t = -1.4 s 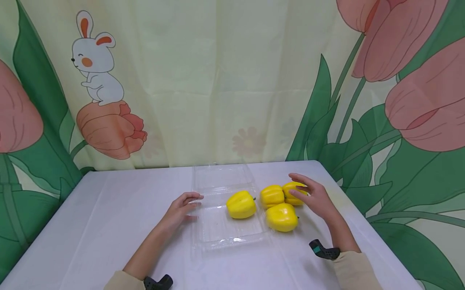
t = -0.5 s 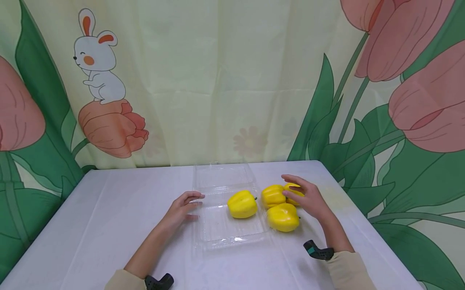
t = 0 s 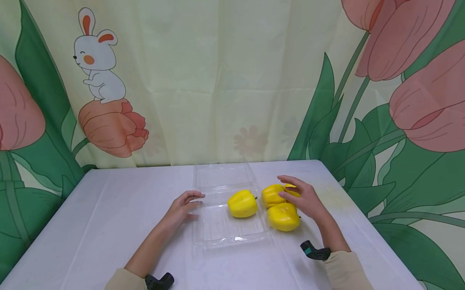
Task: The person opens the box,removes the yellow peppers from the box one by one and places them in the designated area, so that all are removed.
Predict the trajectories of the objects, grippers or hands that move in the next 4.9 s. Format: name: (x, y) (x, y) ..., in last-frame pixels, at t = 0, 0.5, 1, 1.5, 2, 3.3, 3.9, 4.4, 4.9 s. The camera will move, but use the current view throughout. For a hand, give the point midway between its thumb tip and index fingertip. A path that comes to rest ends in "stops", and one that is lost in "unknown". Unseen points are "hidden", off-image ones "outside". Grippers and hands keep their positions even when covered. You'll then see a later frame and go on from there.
right hand: (281, 185) (277, 187) (272, 188) (268, 189) (263, 191) (255, 195) (251, 198) (249, 199) (247, 201)

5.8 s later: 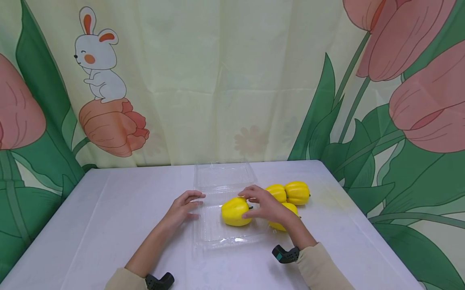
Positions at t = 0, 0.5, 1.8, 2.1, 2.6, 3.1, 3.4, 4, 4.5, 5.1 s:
yellow bell pepper: (236, 212) (237, 211) (238, 208) (239, 207) (240, 206) (241, 205) (242, 205) stops
right hand: (241, 206) (242, 207) (244, 205) (245, 204) (247, 203) (248, 202) (248, 201) (248, 201) stops

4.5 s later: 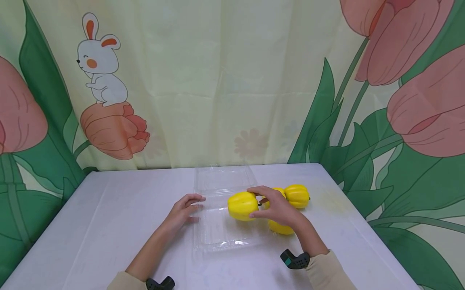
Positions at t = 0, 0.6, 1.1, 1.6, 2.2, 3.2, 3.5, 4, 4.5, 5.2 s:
yellow bell pepper: (243, 206) (244, 205) (246, 205) (247, 204) (250, 203) (253, 201) (254, 202) (255, 202) (257, 201) (260, 200)
right hand: (250, 203) (251, 202) (252, 202) (254, 202) (258, 201) (261, 199) (262, 199) (262, 199) (265, 200) (268, 199)

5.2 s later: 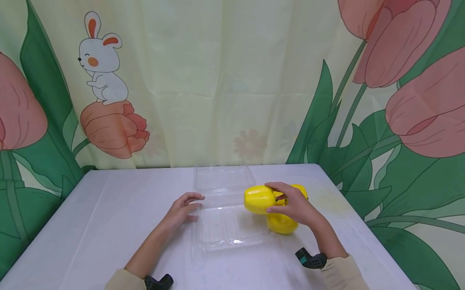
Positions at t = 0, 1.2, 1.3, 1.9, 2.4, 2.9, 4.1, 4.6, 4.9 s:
yellow bell pepper: (260, 200) (266, 199) (267, 200) (270, 199) (272, 198) (275, 198) (284, 199) (286, 199) (288, 199)
right hand: (268, 198) (275, 197) (275, 197) (279, 197) (281, 197) (284, 197) (292, 197) (295, 197) (297, 197)

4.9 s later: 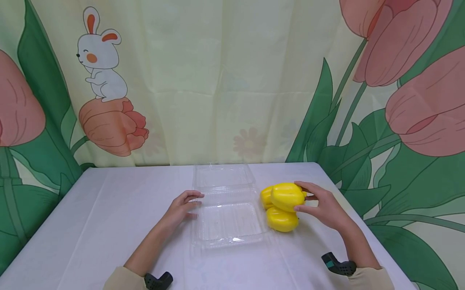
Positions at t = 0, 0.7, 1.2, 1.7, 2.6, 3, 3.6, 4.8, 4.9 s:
yellow bell pepper: (288, 197) (293, 197) (296, 197) (300, 197) (306, 200) (308, 201) (310, 203) (311, 210) (311, 210)
right hand: (297, 195) (302, 195) (306, 195) (310, 197) (316, 199) (318, 200) (320, 202) (321, 208) (320, 209)

